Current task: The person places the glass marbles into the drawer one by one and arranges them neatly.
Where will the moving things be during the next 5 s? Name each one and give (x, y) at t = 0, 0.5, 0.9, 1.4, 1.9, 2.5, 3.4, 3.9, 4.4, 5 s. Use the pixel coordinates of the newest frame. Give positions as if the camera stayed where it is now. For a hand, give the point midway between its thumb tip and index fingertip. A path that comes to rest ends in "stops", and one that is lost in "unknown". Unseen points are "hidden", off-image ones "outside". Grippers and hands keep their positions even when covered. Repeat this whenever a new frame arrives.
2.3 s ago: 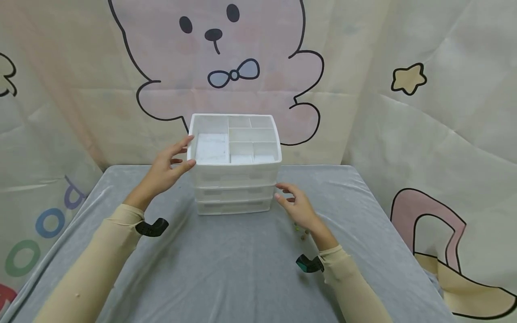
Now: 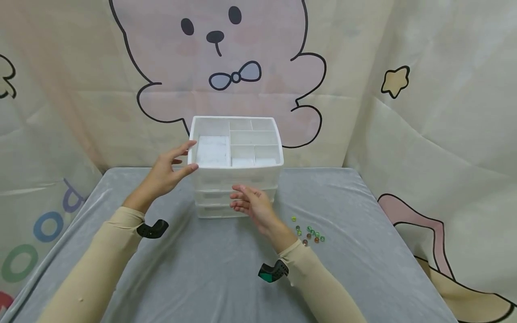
clear plastic drawer: (236, 196) (236, 196) (236, 195) (236, 197) (236, 198) (236, 199) (236, 201) (235, 203) (236, 204) (236, 207)
right hand: (238, 188) (239, 184) (240, 183) (240, 185) (240, 189) (241, 192) (242, 199) (242, 204) (242, 210) (243, 216)

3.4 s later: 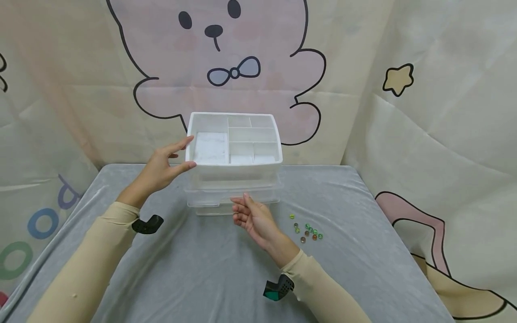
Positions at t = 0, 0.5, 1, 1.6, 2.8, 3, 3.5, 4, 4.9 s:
clear plastic drawer: (234, 198) (234, 200) (234, 201) (235, 204) (236, 211) stops
right hand: (240, 197) (240, 202) (241, 207) (242, 213) (243, 225) (242, 226) (242, 231) (256, 242) (304, 225)

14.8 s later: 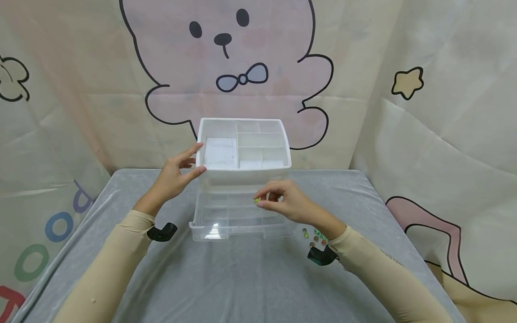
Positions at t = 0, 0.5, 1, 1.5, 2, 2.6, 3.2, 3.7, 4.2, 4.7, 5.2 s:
yellow glass marble: (257, 201) (255, 203) (259, 225) stops
right hand: (259, 205) (258, 207) (265, 199) (285, 187) (306, 188) (316, 205) (328, 222) (335, 234) (335, 240) stops

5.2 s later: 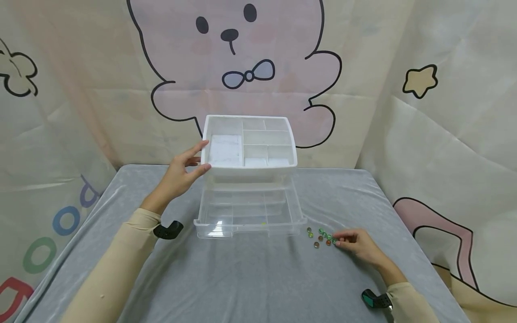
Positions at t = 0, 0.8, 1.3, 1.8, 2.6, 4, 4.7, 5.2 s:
green glass marble: (334, 241) (335, 241) (337, 236) (337, 228) (331, 217) (317, 200) (297, 195) (282, 195)
right hand: (339, 243) (340, 242) (342, 236) (341, 228) (335, 220) (323, 202) (302, 198) (287, 198)

